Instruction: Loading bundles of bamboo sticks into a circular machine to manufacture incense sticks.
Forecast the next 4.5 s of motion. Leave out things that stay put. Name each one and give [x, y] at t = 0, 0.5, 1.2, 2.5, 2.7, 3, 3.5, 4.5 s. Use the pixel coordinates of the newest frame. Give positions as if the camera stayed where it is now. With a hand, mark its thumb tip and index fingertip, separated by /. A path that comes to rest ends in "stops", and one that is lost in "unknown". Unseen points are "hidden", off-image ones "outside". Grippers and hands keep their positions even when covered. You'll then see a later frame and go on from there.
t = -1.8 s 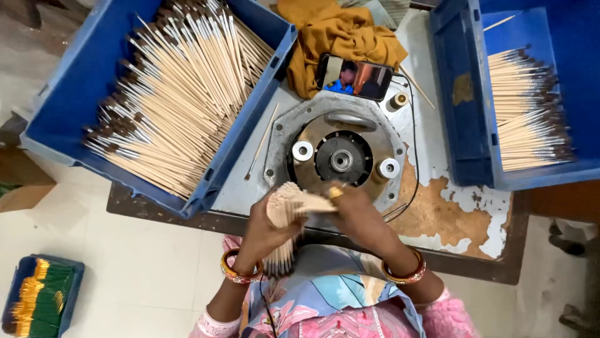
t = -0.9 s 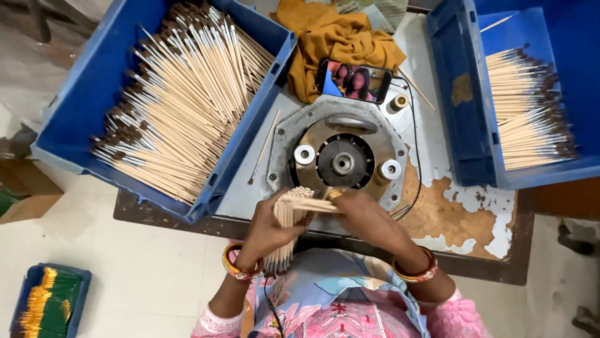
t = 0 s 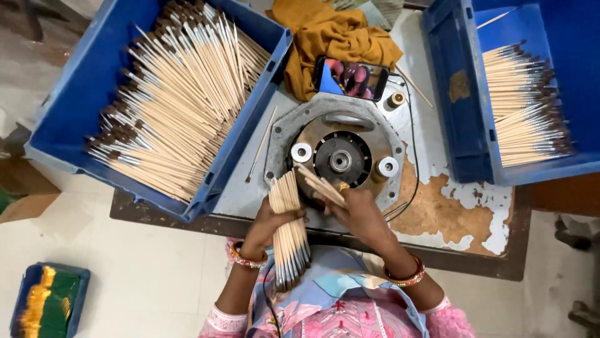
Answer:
large bundle of wooden brush sticks: [289, 228] [289, 226] [275, 221] [275, 237] [283, 230] stops
small bunch of wooden brush sticks: [324, 189] [298, 192] [449, 153] [342, 160] [337, 181] [363, 155] [339, 172] [327, 201]
left hand: [299, 214]/[297, 194] [297, 209]/[296, 183] [286, 204]/[278, 187] [281, 220]/[276, 206] [300, 221]/[291, 202] [297, 210]/[290, 200] [300, 216]/[292, 198] [304, 219]/[301, 198]
right hand: [329, 207]/[329, 200] [310, 201]/[317, 193] [416, 158]/[413, 154] [347, 164]/[348, 155] [330, 191]/[330, 177] [364, 170]/[360, 155] [332, 184]/[332, 169] [331, 210]/[329, 195]

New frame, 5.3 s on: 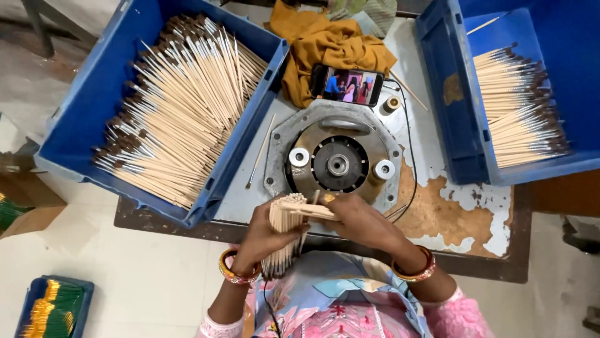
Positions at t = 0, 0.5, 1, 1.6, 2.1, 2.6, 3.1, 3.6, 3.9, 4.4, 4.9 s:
large bundle of wooden brush sticks: [283, 233] [269, 247] [278, 230] [281, 245] [277, 243] [286, 231] [277, 242] [284, 237] [274, 241] [289, 238] [283, 235]
small bunch of wooden brush sticks: [319, 212] [337, 167] [353, 191] [341, 181] [338, 168] [320, 210] [336, 167] [349, 162] [337, 166] [348, 162] [327, 187]
left hand: [307, 229]/[303, 206] [278, 228]/[274, 215] [296, 219]/[287, 212] [294, 228]/[287, 212] [282, 219]/[281, 212] [308, 225]/[304, 201] [286, 225]/[283, 216] [299, 221]/[293, 209] [282, 226]/[279, 216] [300, 221]/[296, 210] [299, 226]/[292, 211]
right hand: [320, 219]/[321, 204] [345, 172]/[346, 158] [349, 199]/[345, 186] [338, 190]/[339, 177] [347, 175]/[349, 160] [332, 219]/[331, 207] [346, 177]/[345, 161] [359, 176]/[364, 173] [345, 176]/[346, 162] [361, 174]/[360, 163] [325, 195]/[332, 179]

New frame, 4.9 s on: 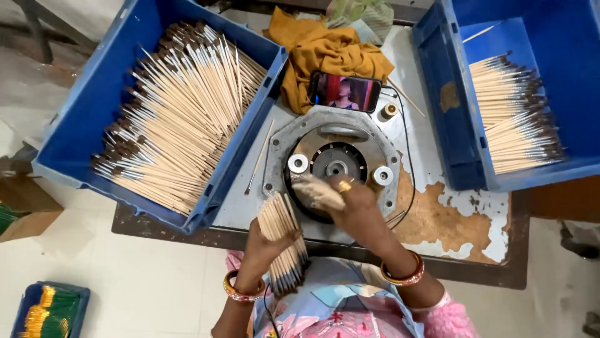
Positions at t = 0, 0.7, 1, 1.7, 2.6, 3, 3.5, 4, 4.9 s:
large bundle of wooden brush sticks: [282, 242] [280, 246] [285, 241] [282, 241] [291, 240] [291, 246] [287, 238] [277, 240] [291, 232]
small bunch of wooden brush sticks: [323, 194] [333, 174] [324, 218] [312, 215] [354, 192] [340, 200] [351, 194] [518, 137] hidden
left hand: [297, 234]/[291, 218] [287, 229]/[284, 218] [306, 235]/[303, 210] [301, 231]/[296, 214] [301, 231]/[295, 213] [305, 240]/[298, 218] [300, 225]/[289, 208] [280, 224]/[276, 205] [311, 226]/[302, 201]
right hand: [322, 202]/[328, 186] [342, 184]/[339, 167] [339, 225]/[332, 213] [314, 224]/[315, 201] [333, 203]/[338, 203] [320, 207]/[328, 209] [334, 196]/[333, 195] [502, 145]/[500, 140] [386, 157]/[385, 142]

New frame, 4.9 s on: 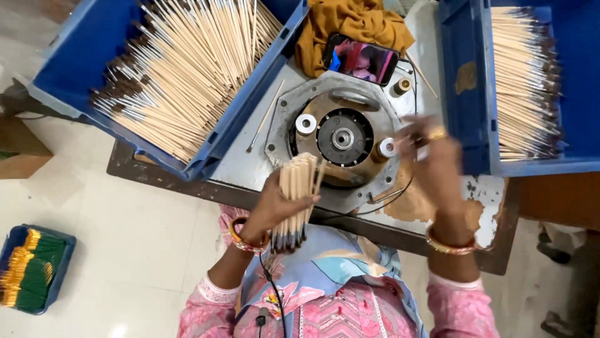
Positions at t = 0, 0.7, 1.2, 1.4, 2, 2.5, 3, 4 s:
large bundle of wooden brush sticks: [294, 203] [268, 219] [289, 207] [286, 212] [274, 219] [278, 214] [271, 222] [276, 210]
small bunch of wooden brush sticks: hidden [355, 148] [325, 183] [344, 173] [355, 148] [304, 199] [348, 154] [356, 149]
left hand: [316, 199]/[309, 173] [270, 198]/[269, 186] [306, 206]/[303, 185] [305, 210]/[301, 189] [283, 205]/[276, 186] [297, 213]/[295, 192] [277, 206]/[276, 196] [287, 201]/[284, 192]
right hand: [403, 138]/[405, 123] [356, 147]/[362, 151] [325, 196]/[331, 192] [359, 173]/[354, 160] [361, 157]/[359, 148] [310, 205]/[314, 199] [354, 159]/[354, 155] [350, 149]/[345, 143]

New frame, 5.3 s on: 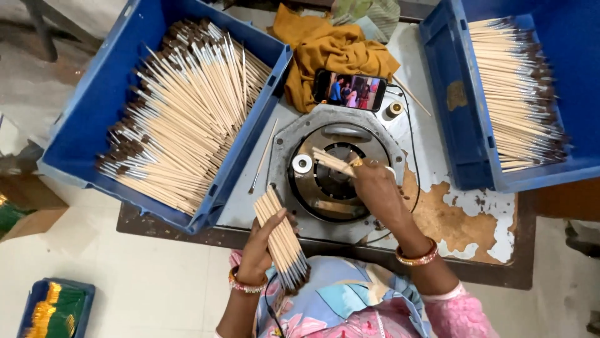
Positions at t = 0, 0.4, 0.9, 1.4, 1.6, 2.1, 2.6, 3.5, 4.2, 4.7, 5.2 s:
small bunch of wooden brush sticks: [341, 165] [333, 179] [341, 168] [321, 215] [339, 167] [314, 206] [338, 167] [334, 170] [338, 172] [320, 222] [337, 171]
left hand: [281, 215]/[282, 210] [296, 230]/[292, 215] [277, 222]/[279, 213] [302, 233]/[300, 213] [283, 217]/[286, 214] [302, 232]/[299, 214] [281, 222]/[280, 213] [285, 231]/[284, 221] [286, 229]/[283, 222] [310, 238]/[306, 214] [287, 231]/[285, 221]
right hand: [353, 172]/[352, 162] [328, 194]/[328, 183] [352, 175]/[351, 159] [335, 222]/[329, 214] [360, 174]/[354, 162] [330, 206]/[329, 190] [348, 175]/[350, 163] [346, 174]/[344, 159] [353, 180]/[351, 161] [324, 232]/[324, 220] [347, 178]/[347, 164]

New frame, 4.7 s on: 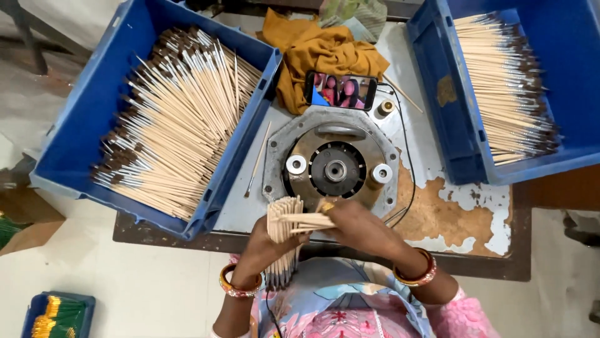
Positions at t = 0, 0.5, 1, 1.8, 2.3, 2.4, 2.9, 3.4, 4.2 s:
small bunch of wooden brush sticks: [315, 222] [331, 170] [361, 167] [380, 179] [335, 173] [314, 205] [332, 170] [348, 195] [328, 213]
left hand: [306, 237]/[301, 214] [283, 231]/[281, 222] [286, 218]/[285, 214] [292, 218]/[292, 212] [292, 232]/[288, 217] [300, 234]/[296, 216] [280, 230]/[277, 221] [296, 226]/[295, 219] [300, 233]/[294, 219]
right hand: [320, 231]/[319, 220] [342, 176]/[341, 163] [363, 171]/[364, 160] [353, 191]/[350, 181] [340, 179]/[337, 166] [322, 203]/[328, 187] [344, 177]/[342, 164] [333, 211]/[334, 203] [332, 229]/[329, 218]

